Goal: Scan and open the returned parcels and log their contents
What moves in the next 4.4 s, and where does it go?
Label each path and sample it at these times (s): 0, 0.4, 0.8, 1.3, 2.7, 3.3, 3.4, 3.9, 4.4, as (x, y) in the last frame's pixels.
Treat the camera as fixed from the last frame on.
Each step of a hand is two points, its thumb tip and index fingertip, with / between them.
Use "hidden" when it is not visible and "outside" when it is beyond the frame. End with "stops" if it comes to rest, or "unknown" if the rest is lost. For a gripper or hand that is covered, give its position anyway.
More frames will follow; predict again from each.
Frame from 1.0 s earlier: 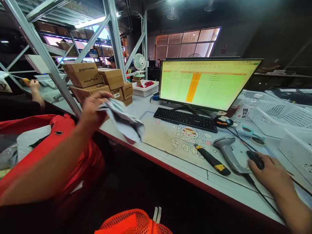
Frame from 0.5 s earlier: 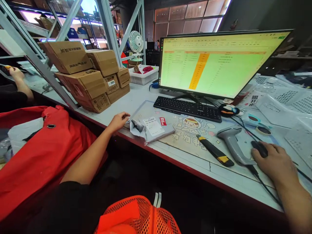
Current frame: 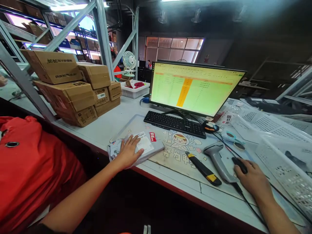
small gray mailer with red sticker: (137, 147) (131, 142) (137, 144) (151, 151) (151, 151) (151, 151) (144, 142) (143, 150) (135, 151)
black and yellow utility knife: (203, 169) (203, 169) (203, 169) (203, 169) (203, 169) (203, 169) (204, 167) (209, 156) (142, 141)
left hand: (143, 150)/(141, 139) (130, 134)/(127, 127) (130, 132)/(130, 129) (148, 138)/(149, 135) (142, 134)/(143, 136) (140, 131)/(140, 134) (135, 123)/(136, 127) (146, 170)/(149, 174) (131, 163)/(132, 165)
right hand: (235, 162)/(236, 157) (236, 161)/(236, 157) (222, 156)/(225, 151) unknown

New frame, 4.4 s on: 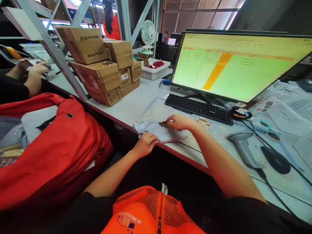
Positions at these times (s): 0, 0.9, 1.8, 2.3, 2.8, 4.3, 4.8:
small gray mailer with red sticker: (161, 131) (160, 131) (160, 131) (160, 131) (158, 143) (200, 198) hidden
black and yellow utility knife: (167, 124) (228, 154) stops
flat cream Sbeauty box: hidden hidden hidden hidden hidden (181, 192) (181, 140)
left hand: (158, 141)/(158, 143) (168, 129)/(169, 130) (164, 127)/(166, 128) (164, 128)/(165, 128) (166, 132)/(163, 131) (178, 189)/(184, 173) (168, 140)/(167, 133)
right hand: (168, 124)/(166, 125) (177, 123)/(174, 116) (175, 121)/(174, 115) (174, 121)/(173, 115) (168, 127)/(167, 117) (198, 166)/(207, 187) unknown

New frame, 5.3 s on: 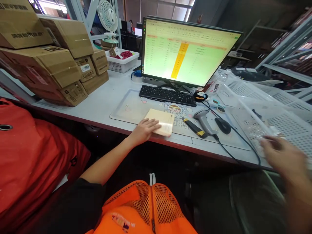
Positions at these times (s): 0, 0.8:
gray barcode scanner: (205, 122) (200, 107)
left hand: (150, 129)/(159, 125) (154, 137)/(155, 124)
right hand: (245, 136)/(245, 133) (191, 112)/(201, 116)

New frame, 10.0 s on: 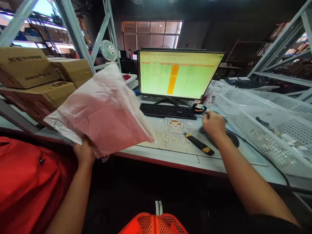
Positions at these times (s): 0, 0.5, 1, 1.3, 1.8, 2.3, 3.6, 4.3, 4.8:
black and yellow utility knife: (199, 144) (199, 144) (199, 144) (190, 142) (286, 93) (201, 79) (204, 138) (208, 153) (208, 153)
large white padded mailer: (102, 112) (118, 114) (135, 117) (146, 119) (151, 120) (148, 118) (137, 121) (137, 126) (148, 136)
crumpled blue-gray mailer: (104, 158) (96, 144) (89, 133) stops
right hand: (203, 117)/(203, 114) (179, 118)/(182, 116) (187, 127)/(187, 122) (193, 142)/(194, 135) (249, 95)/(243, 82) (183, 79)/(179, 71) (201, 136)/(199, 132) (173, 107)/(170, 102) (172, 102)/(173, 112)

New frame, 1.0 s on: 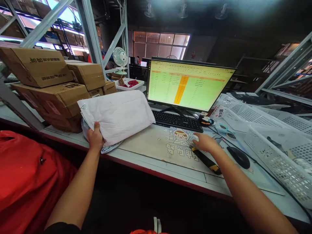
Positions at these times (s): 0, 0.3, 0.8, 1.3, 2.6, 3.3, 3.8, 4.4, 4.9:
black and yellow utility knife: (206, 161) (200, 159) outside (244, 108) (215, 158) (219, 173) stops
large white padded mailer: (142, 125) (153, 128) (161, 132) (158, 130) (149, 133) (148, 138) (157, 148) (156, 167) (157, 157)
flat white box with black edge: hidden hidden hidden hidden hidden hidden (162, 110) (162, 128) (162, 137)
right hand: (194, 139)/(193, 133) (200, 156)/(200, 148) (273, 118)/(264, 103) (201, 94)/(196, 85) (209, 152)/(206, 146) (184, 120)/(180, 114) (185, 115)/(186, 125) (162, 139)/(166, 142) (178, 134)/(179, 135)

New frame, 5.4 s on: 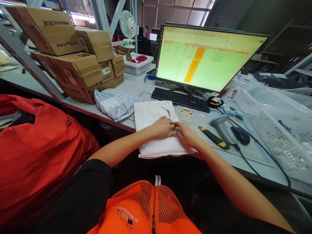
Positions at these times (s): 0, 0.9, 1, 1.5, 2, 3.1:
large white padded mailer: (158, 131) (159, 140) (160, 131) (160, 129) (170, 129) (158, 135)
flat white box with black edge: (165, 112) (167, 123) (167, 125) (169, 124) (161, 122) (159, 127)
left hand: (176, 134)/(173, 128) (167, 117)/(162, 121) (157, 109)/(151, 117) (172, 153)/(167, 149) (158, 130)/(150, 135) (155, 136)/(147, 144)
right hand: (178, 130)/(171, 126) (175, 130)/(174, 128) (183, 127)/(187, 135) (171, 149)/(172, 152) (190, 137)/(193, 145) (163, 128)/(162, 125)

